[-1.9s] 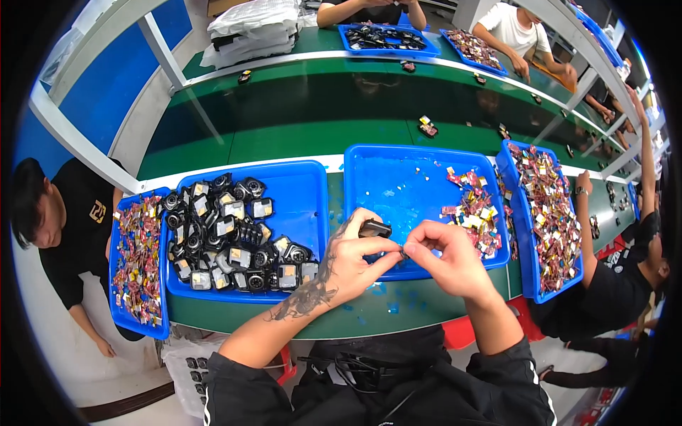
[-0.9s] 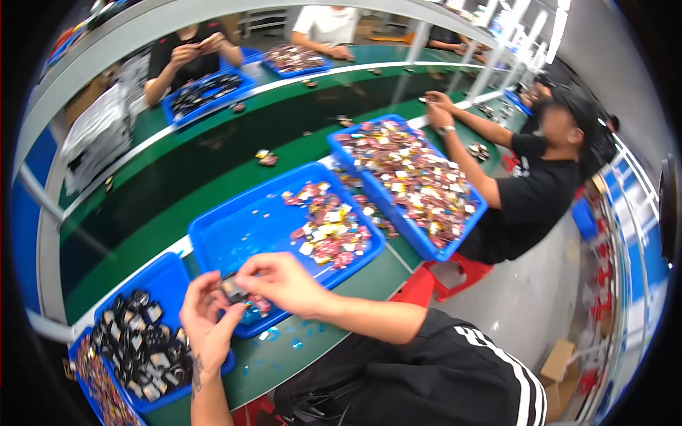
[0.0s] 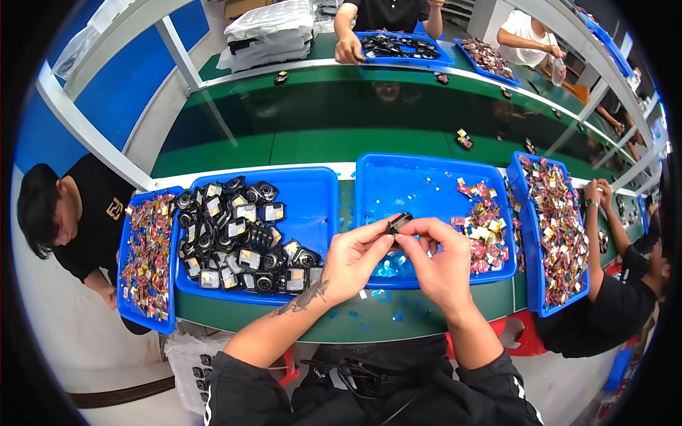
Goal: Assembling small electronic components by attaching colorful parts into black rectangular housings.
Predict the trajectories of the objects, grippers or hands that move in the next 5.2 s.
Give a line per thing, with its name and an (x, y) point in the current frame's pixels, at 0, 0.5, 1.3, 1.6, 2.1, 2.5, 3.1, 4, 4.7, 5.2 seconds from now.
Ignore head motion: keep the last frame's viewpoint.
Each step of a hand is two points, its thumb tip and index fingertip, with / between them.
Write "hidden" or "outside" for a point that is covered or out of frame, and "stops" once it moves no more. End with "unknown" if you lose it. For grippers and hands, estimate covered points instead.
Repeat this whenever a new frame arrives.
black rectangular housing: (399, 224) (407, 232) (398, 235) (393, 244) (397, 234) (388, 231) (424, 134) stops
red circuit board with battery: (396, 244) (399, 254) (409, 253) (400, 252) (391, 249) (378, 235) (420, 131) stops
black rectangular housing: hidden hidden hidden hidden hidden hidden (300, 202) (373, 219) (389, 236) (389, 228)
red circuit board with battery: hidden hidden hidden hidden hidden hidden hidden (444, 214) (407, 269) (406, 257)
left hand: (389, 240)/(397, 216) (387, 244)/(399, 222) (393, 259)/(403, 244) (396, 259)/(400, 251) (399, 253)/(409, 230) (384, 242)/(379, 201) (304, 204)/(293, 201) (397, 242)/(407, 223) (409, 266)/(408, 258) (404, 250)/(405, 243)
right hand: (402, 238)/(405, 228) (400, 237)/(426, 236) (420, 253)/(418, 247) (417, 251)/(426, 237) (411, 248)/(428, 229) (408, 229)/(418, 201) (423, 122)/(429, 123) (454, 214)/(446, 213) (416, 250)/(420, 246) (414, 245)/(420, 243)

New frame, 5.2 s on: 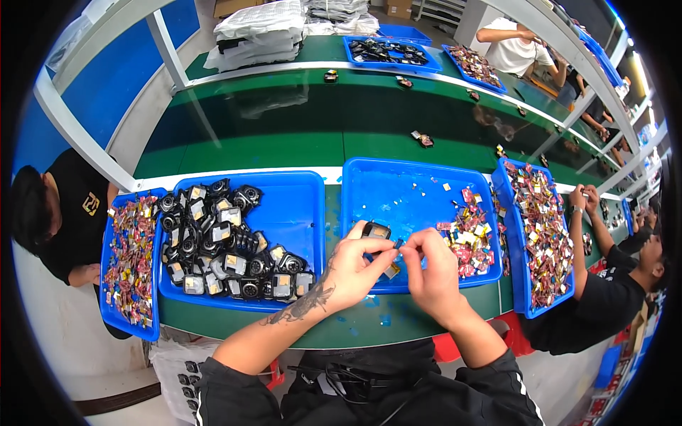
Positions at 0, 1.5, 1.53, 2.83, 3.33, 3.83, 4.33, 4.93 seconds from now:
black rectangular housing: (376, 232) (345, 222) (342, 219) (401, 232) (406, 233) (416, 240) (406, 228) (395, 243)
red circuit board with battery: (394, 261) (395, 266) (409, 263) (399, 264) (405, 266) (416, 271) (406, 257) (401, 260)
left hand: (392, 254)/(393, 247) (381, 244)/(377, 209) (371, 238)/(368, 206) (387, 247)/(395, 223) (388, 254)/(398, 230) (389, 252)/(402, 233) (383, 250)/(400, 227) (394, 267)/(400, 254)
right hand: (402, 249)/(408, 247) (412, 247)/(417, 244) (419, 242)/(423, 239) (395, 246)/(397, 240) (399, 249)/(401, 242) (414, 244)/(425, 245) (401, 263)/(404, 251) (407, 262)/(414, 251)

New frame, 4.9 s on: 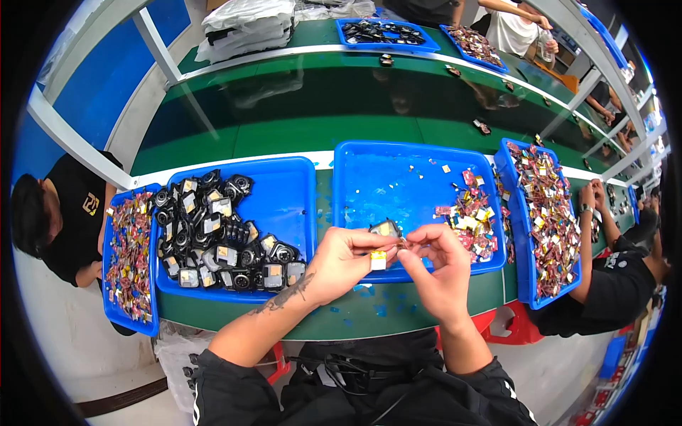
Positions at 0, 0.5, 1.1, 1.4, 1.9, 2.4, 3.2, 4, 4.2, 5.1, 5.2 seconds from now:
black rectangular housing: (385, 231) (389, 233) (400, 122) (418, 124) stops
red circuit board with battery: (390, 250) (387, 250) (395, 120) (414, 121) stops
black rectangular housing: hidden hidden hidden hidden (366, 214) (357, 240) (331, 236) (316, 210) (337, 226) (377, 231) (381, 236)
red circuit board with battery: hidden hidden hidden hidden hidden (382, 266) (359, 238) (350, 266) (344, 245) (368, 259) (368, 261)
left hand: (390, 256)/(396, 242) (389, 249)/(393, 205) (249, 239)/(244, 225) (264, 234)/(263, 224) (355, 201)/(351, 195) (393, 256)/(395, 248) (385, 240)/(384, 235) (351, 205)/(356, 190) (368, 225)/(375, 208) (376, 246)/(388, 223) (376, 247)/(388, 223)
right hand: (402, 250)/(410, 239) (398, 240)/(412, 217) (393, 129)/(405, 115) (432, 115)/(433, 111) (456, 226)/(462, 215) (409, 248)/(401, 233) (411, 238)/(409, 226) (392, 253)/(389, 243) (381, 234)/(383, 223) (392, 240)/(402, 240) (395, 240)/(410, 241)

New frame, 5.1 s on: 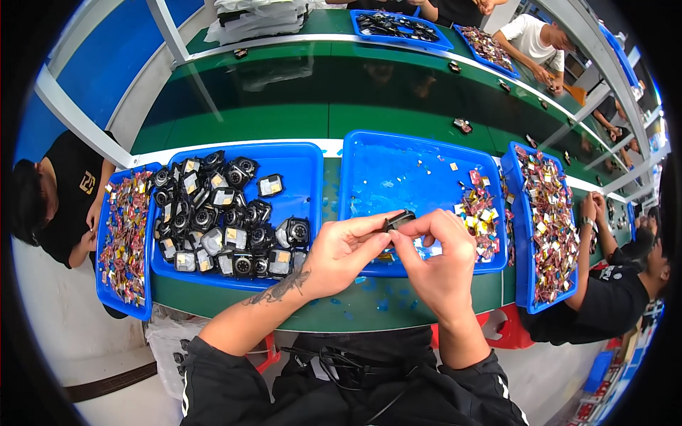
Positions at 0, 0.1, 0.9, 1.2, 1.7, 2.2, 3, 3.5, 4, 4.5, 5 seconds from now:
black rectangular housing: (399, 222) (402, 226) (391, 230) (395, 240) (398, 226) (388, 130) (426, 120) stops
red circuit board with battery: (388, 249) (388, 252) (403, 248) (404, 241) (404, 237) (384, 123) (421, 115) stops
black rectangular housing: hidden hidden hidden hidden hidden hidden (356, 208) (362, 204) (364, 217) (361, 212) (383, 213)
red circuit board with battery: hidden hidden hidden hidden hidden hidden hidden (417, 243) (394, 239) (399, 229) (387, 244)
left hand: (382, 238)/(395, 216) (382, 239)/(395, 216) (387, 246)/(398, 230) (395, 254)/(401, 248) (394, 248)/(404, 225) (290, 185)/(287, 160) (362, 209)/(358, 199) (389, 235)/(393, 212) (386, 241)/(386, 230) (383, 235)/(384, 226) (378, 230)/(385, 191)
right hand: (399, 233)/(410, 234) (403, 234)/(418, 236) (410, 246)/(412, 236) (417, 251)/(419, 240) (405, 243)/(423, 222) (399, 139)/(409, 120) (462, 183)/(466, 179) (427, 210)/(429, 209) (401, 234)/(397, 233) (401, 235)/(399, 217) (390, 232)/(390, 218)

